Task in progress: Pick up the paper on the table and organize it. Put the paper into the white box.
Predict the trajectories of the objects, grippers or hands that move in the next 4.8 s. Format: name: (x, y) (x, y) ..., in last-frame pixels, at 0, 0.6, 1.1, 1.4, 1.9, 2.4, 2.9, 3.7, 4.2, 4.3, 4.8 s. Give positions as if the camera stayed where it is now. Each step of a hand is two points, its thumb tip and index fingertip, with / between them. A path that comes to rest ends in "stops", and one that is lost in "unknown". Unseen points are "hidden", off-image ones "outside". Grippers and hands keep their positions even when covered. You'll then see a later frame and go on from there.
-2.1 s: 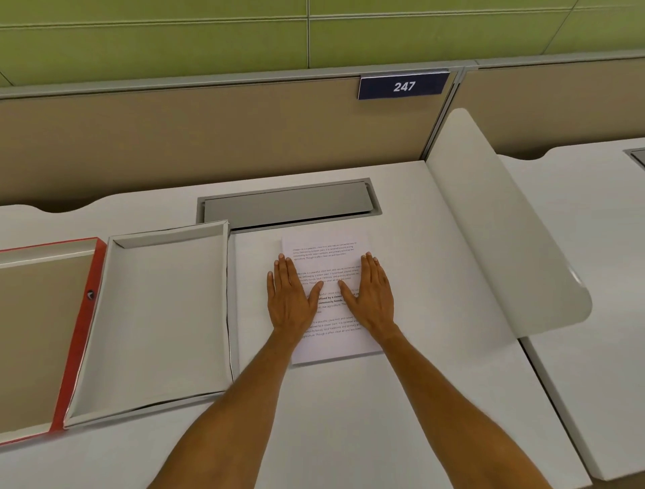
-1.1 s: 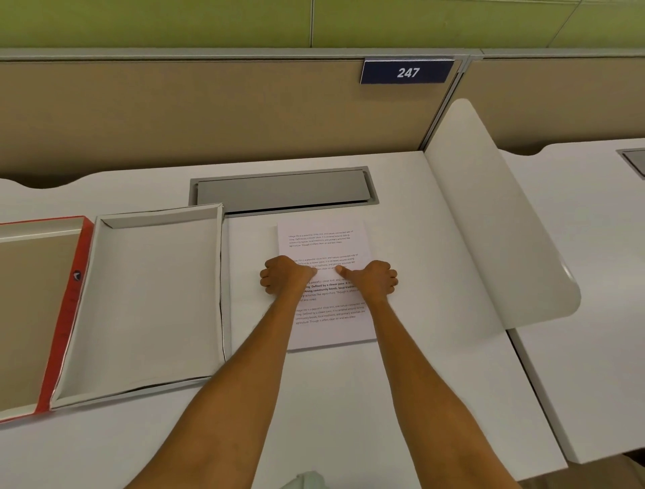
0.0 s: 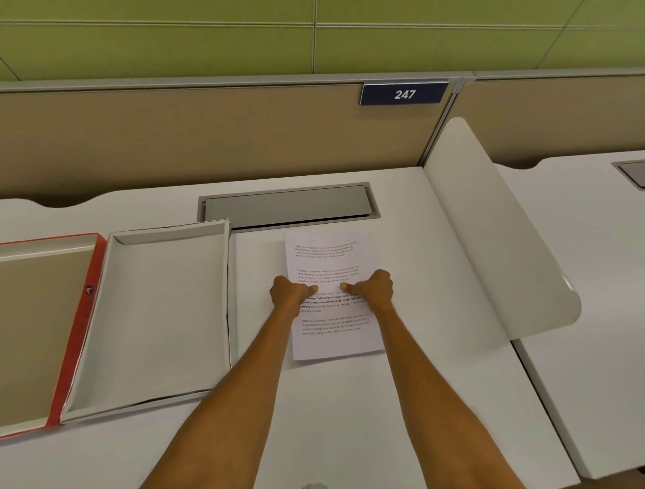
stack of printed paper: (334, 290) (345, 244) (351, 265) (351, 267) (347, 267) (339, 264) (318, 278) (204, 296) (151, 303) stops
left hand: (319, 288)/(303, 289) (324, 257)/(300, 246) (327, 274)/(305, 262) (328, 275)/(302, 258) (328, 274)/(299, 255) (321, 261)/(297, 256) (300, 269)/(282, 266) (188, 287)/(174, 288) (134, 298)/(123, 295) (128, 297)/(120, 295) (127, 295)/(121, 293)
right hand: (341, 286)/(367, 284) (362, 250)/(391, 239) (362, 272)/(394, 253) (361, 273)/(393, 253) (354, 272)/(390, 250) (353, 256)/(386, 246) (333, 267)/(364, 259) (223, 281)/(257, 270) (168, 290)/(206, 277) (164, 290)/(202, 277) (165, 292)/(194, 278)

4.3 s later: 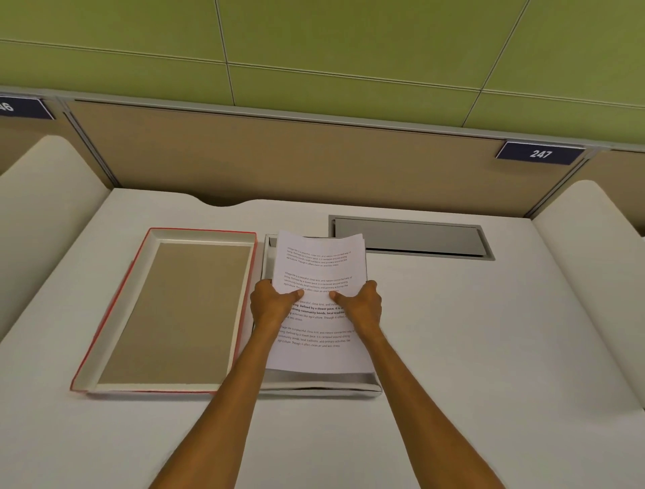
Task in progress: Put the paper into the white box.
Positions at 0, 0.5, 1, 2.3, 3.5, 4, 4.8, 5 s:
left hand: (302, 293)/(289, 289) (293, 291)/(283, 288) (295, 295)/(287, 293) (295, 306)/(281, 297) (300, 305)/(280, 298) (295, 305)/(300, 329) (313, 327)/(318, 343) (311, 327)/(315, 345)
right hand: (332, 292)/(358, 287) (324, 294)/(345, 286) (328, 297)/(347, 290) (333, 305)/(346, 301) (334, 305)/(352, 302) (332, 255)/(347, 247) (311, 268)/(314, 250) (311, 269)/(313, 251)

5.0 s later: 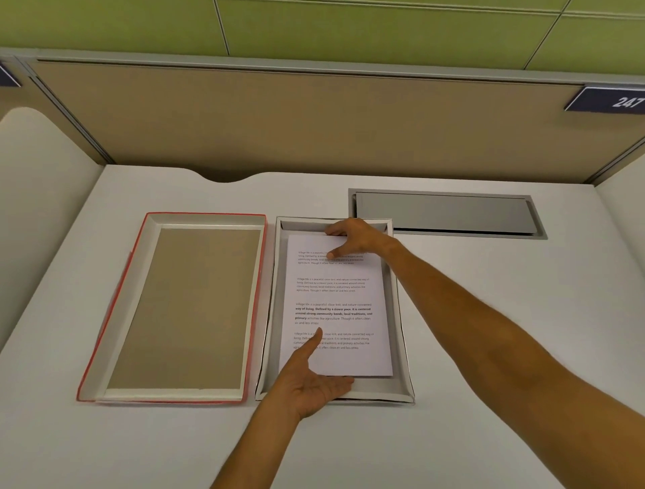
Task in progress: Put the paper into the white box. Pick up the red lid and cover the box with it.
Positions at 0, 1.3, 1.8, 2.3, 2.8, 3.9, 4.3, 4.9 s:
red box lid: (185, 301) (185, 301) (185, 301) (191, 303) (177, 298) (199, 290) (230, 284) (329, 298)
left hand: (332, 334)/(336, 348) (280, 322)/(303, 340) (138, 297)/(117, 285) (134, 311)/(110, 308) (92, 307)/(77, 305) (153, 243)/(167, 253) (187, 272)/(216, 293) (259, 278)/(255, 262)
right hand: (330, 259)/(331, 235) (304, 247)/(316, 219) (230, 291)/(260, 268) (246, 315)/(256, 282) (245, 315)/(250, 289) (181, 248)/(193, 243) (282, 248)/(274, 243) (406, 275)/(396, 294)

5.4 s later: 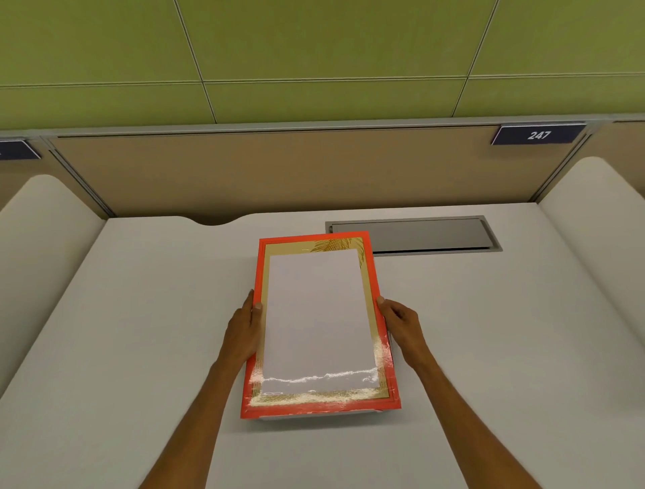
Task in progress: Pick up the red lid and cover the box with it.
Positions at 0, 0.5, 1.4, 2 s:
left hand: (259, 304)/(252, 291) (260, 306)/(252, 291) (301, 313)/(280, 288) (301, 317)/(281, 291)
right hand: (381, 301)/(372, 310) (379, 303)/(370, 317) (336, 310)/(353, 282) (335, 314)/(352, 286)

